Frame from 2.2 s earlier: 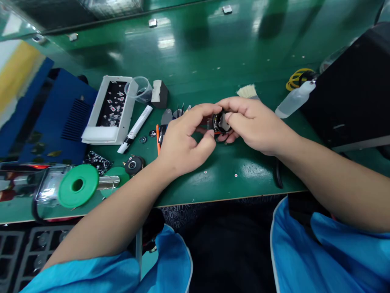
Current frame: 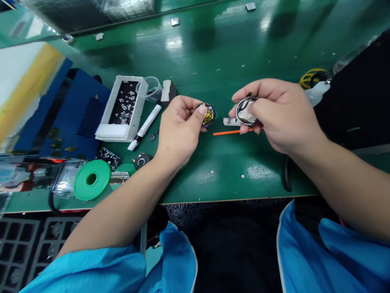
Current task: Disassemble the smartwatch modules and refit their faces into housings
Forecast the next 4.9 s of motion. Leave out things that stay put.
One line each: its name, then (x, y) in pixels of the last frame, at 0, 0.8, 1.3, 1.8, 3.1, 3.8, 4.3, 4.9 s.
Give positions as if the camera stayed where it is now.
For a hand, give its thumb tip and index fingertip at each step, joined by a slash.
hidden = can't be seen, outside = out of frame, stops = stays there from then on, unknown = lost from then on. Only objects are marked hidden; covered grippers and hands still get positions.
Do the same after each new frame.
round black watch housing: (247, 111) (316, 59) hidden hidden (222, 117) (217, 117) (218, 117) (213, 119)
round watch module with yellow circuitry: (207, 114) (208, 114) (211, 117) (222, 131) (226, 147) stops
thin black gasket strip: hidden hidden hidden hidden hidden (243, 101) (238, 103) (234, 104)
left hand: (209, 104)/(201, 108) (208, 106)/(202, 109) (214, 111)/(206, 113) (223, 131)/(223, 128) (220, 123)/(210, 124) (213, 125)/(206, 125) (210, 125)/(204, 127) (207, 118)/(205, 117)
right hand: (240, 111)/(233, 102) (296, 78)/(313, 29) unknown

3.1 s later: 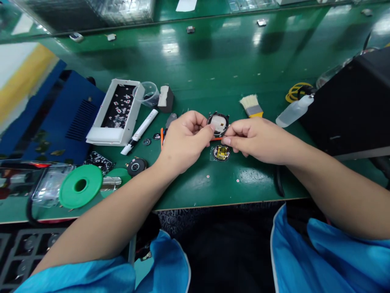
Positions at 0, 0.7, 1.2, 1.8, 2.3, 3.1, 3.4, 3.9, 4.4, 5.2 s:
round black watch housing: (218, 124) (213, 124) (214, 124) (210, 125) (212, 126) (210, 121) (212, 120) (222, 124) stops
thin black gasket strip: hidden (237, 110) (233, 112) (229, 113) (258, 88) (243, 59) (236, 47) stops
left hand: (215, 130)/(206, 130) (209, 131)/(202, 131) (206, 130)/(200, 132) (203, 124)/(202, 123) (208, 128)/(205, 126) (211, 117)/(199, 120) (215, 118)/(204, 114) (232, 138)/(223, 108) (228, 145)/(225, 110) (222, 142)/(230, 108)
right hand: (222, 143)/(230, 148) (268, 61)/(268, 88) (256, 81)/(255, 97) (235, 103)/(240, 115) (250, 90)/(254, 101) (264, 69)/(265, 51) (225, 119)/(221, 108) (223, 118)/(222, 121) (226, 118)/(223, 121) (228, 119)/(223, 121)

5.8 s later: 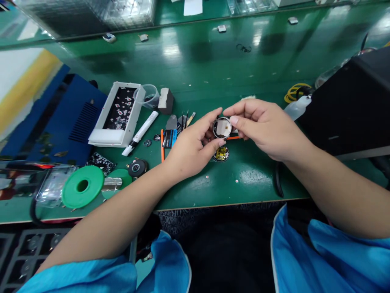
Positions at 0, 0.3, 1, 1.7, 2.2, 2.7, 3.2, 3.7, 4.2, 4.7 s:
round black watch housing: (222, 128) (223, 128) (215, 123) (215, 131) (215, 131) (217, 135) (217, 136) (217, 135) (217, 135) (230, 145)
left hand: (220, 143)/(228, 110) (220, 144)/(230, 114) (235, 135)/(212, 122) (227, 133)/(226, 134) (219, 133)/(226, 136) (216, 135)/(224, 134) (217, 135)/(221, 141) (218, 137)/(223, 146) (221, 136)/(224, 143) (232, 146)/(232, 150)
right hand: (226, 120)/(220, 119) (226, 122)/(218, 120) (217, 137)/(212, 131) (227, 130)/(215, 131) (226, 132)/(217, 133) (227, 134)/(223, 138) (230, 135)/(225, 141) (229, 136)/(226, 140) (229, 134)/(223, 138) (230, 122)/(225, 113)

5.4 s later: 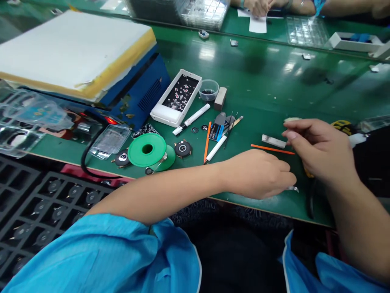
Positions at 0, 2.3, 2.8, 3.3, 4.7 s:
round black watch housing: (291, 188) (271, 153) (271, 152) (280, 143) (287, 139)
lime green plant-shaped pen: hidden hidden hidden outside (286, 102)
left hand: (287, 182)/(282, 183) (281, 157)/(274, 158) (279, 154)/(272, 158) (294, 146)/(290, 148) (314, 138)/(294, 145)

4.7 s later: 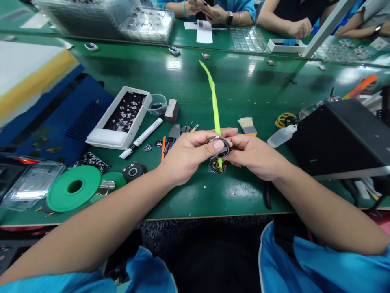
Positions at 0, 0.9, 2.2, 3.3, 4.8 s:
round black watch housing: (219, 146) (214, 139) (216, 133) stops
lime green plant-shaped pen: (215, 110) (285, 142) (285, 148) (286, 147) (287, 145)
left hand: (235, 143)/(231, 150) (221, 136)/(222, 141) (223, 132)/(229, 126) (225, 131)/(229, 126) (222, 128)/(226, 132)
right hand: (211, 161)/(222, 158) (241, 133)/(246, 129) (231, 137)/(235, 129) (232, 135)/(237, 131) (235, 133)/(240, 129)

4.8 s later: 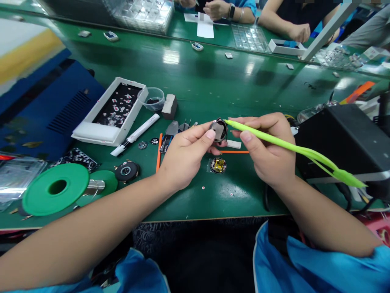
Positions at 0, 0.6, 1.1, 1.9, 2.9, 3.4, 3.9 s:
lime green plant-shaped pen: (294, 148) (297, 147) (306, 147) (244, 164) (253, 130) (272, 138) (240, 163)
translucent squeeze bottle: (292, 132) (292, 132) (292, 132) (292, 132) (266, 114) (263, 125) (263, 125)
left hand: (225, 128)/(228, 131) (221, 124)/(226, 133) (215, 120)/(221, 126) (214, 120)/(217, 123) (214, 121)/(215, 123) (214, 122)/(212, 122) (221, 127)/(215, 122)
right hand: (239, 133)/(245, 129) (241, 127)/(246, 125) (253, 118)/(249, 118) (233, 148)/(228, 144) (261, 121)/(266, 102) (265, 109)/(264, 98) (230, 145)/(228, 144)

